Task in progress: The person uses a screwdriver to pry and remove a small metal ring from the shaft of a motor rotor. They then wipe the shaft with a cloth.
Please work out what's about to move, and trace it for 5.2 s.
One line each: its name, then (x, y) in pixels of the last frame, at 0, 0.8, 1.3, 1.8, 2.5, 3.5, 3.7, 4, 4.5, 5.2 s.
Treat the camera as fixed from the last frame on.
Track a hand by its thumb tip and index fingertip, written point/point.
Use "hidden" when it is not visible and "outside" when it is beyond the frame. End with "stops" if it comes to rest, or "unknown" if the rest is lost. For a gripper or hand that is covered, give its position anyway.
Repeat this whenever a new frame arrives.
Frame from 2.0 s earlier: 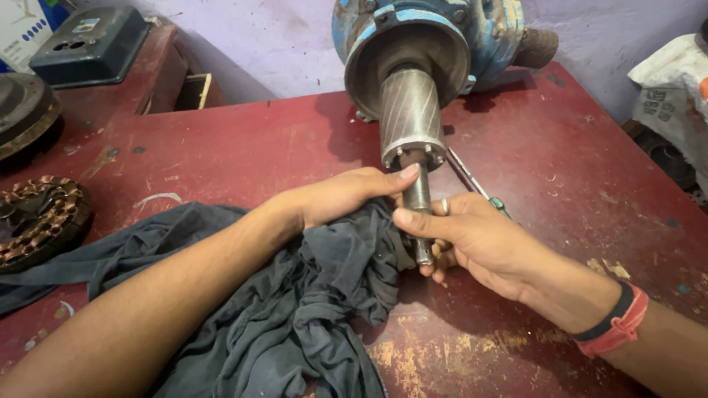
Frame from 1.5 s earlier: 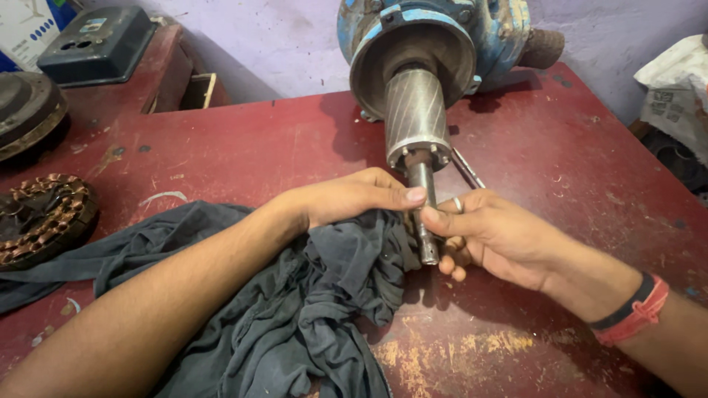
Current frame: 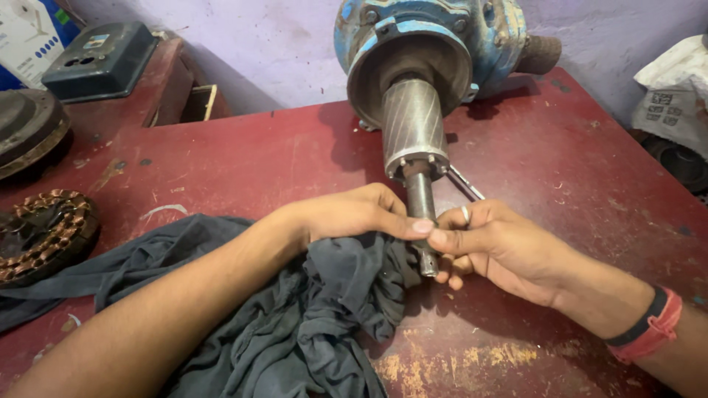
left hand: (424, 226)/(411, 250) (426, 220)/(415, 244) (421, 225)/(409, 244) (414, 231)/(410, 241) (407, 230)/(388, 242) (423, 233)/(410, 245) (419, 230)/(403, 243) (418, 232)/(413, 242) (434, 228)/(421, 259) (413, 235)/(409, 241)
right hand: (429, 236)/(432, 247) (418, 239)/(437, 257) (413, 240)/(429, 263) (410, 241)/(422, 265) (426, 227)/(422, 257) (415, 238)/(417, 262) (418, 227)/(412, 257) (409, 236)/(422, 264) (408, 249)/(430, 267) (432, 232)/(429, 255)

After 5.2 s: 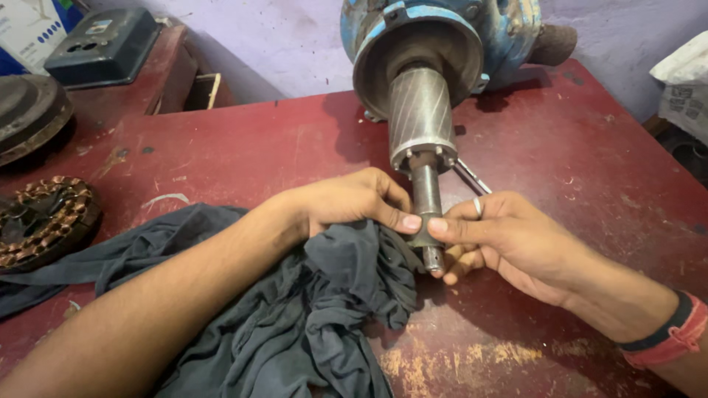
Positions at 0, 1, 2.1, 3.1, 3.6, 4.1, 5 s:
small dark strip of sandpaper: (425, 232) (421, 232) (429, 229) (427, 212) (427, 220) (427, 216) (425, 223)
left hand: (416, 226)/(413, 232) (413, 229)/(409, 232) (408, 220)/(410, 190) (421, 192)/(417, 229) (423, 206)/(398, 235) (424, 198)/(417, 230) (422, 200)/(406, 233)
right hand: (437, 223)/(434, 247) (434, 229)/(435, 245) (433, 205)/(445, 243) (433, 215)/(447, 236) (433, 209)/(442, 239) (432, 202)/(437, 239) (437, 205)/(436, 237)

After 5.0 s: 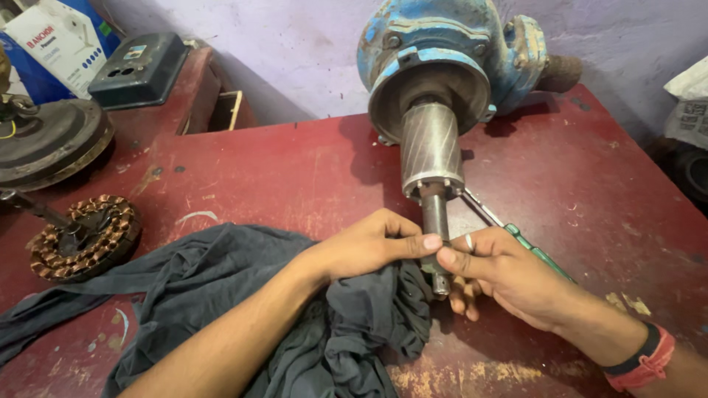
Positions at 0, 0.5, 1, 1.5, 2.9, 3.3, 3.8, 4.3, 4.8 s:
left hand: (431, 242)/(417, 268) (434, 243)/(417, 271) (437, 245)/(422, 269) (433, 248)/(419, 269) (395, 271)/(416, 267) (431, 247)/(428, 265) (433, 244)/(437, 277) (445, 244)/(439, 276) (458, 252)/(434, 280)
right hand: (444, 248)/(443, 274) (443, 257)/(445, 277) (438, 257)/(444, 275) (441, 252)/(440, 272) (458, 245)/(432, 260) (452, 248)/(446, 260) (453, 252)/(452, 265) (457, 250)/(448, 260) (464, 250)/(456, 261)

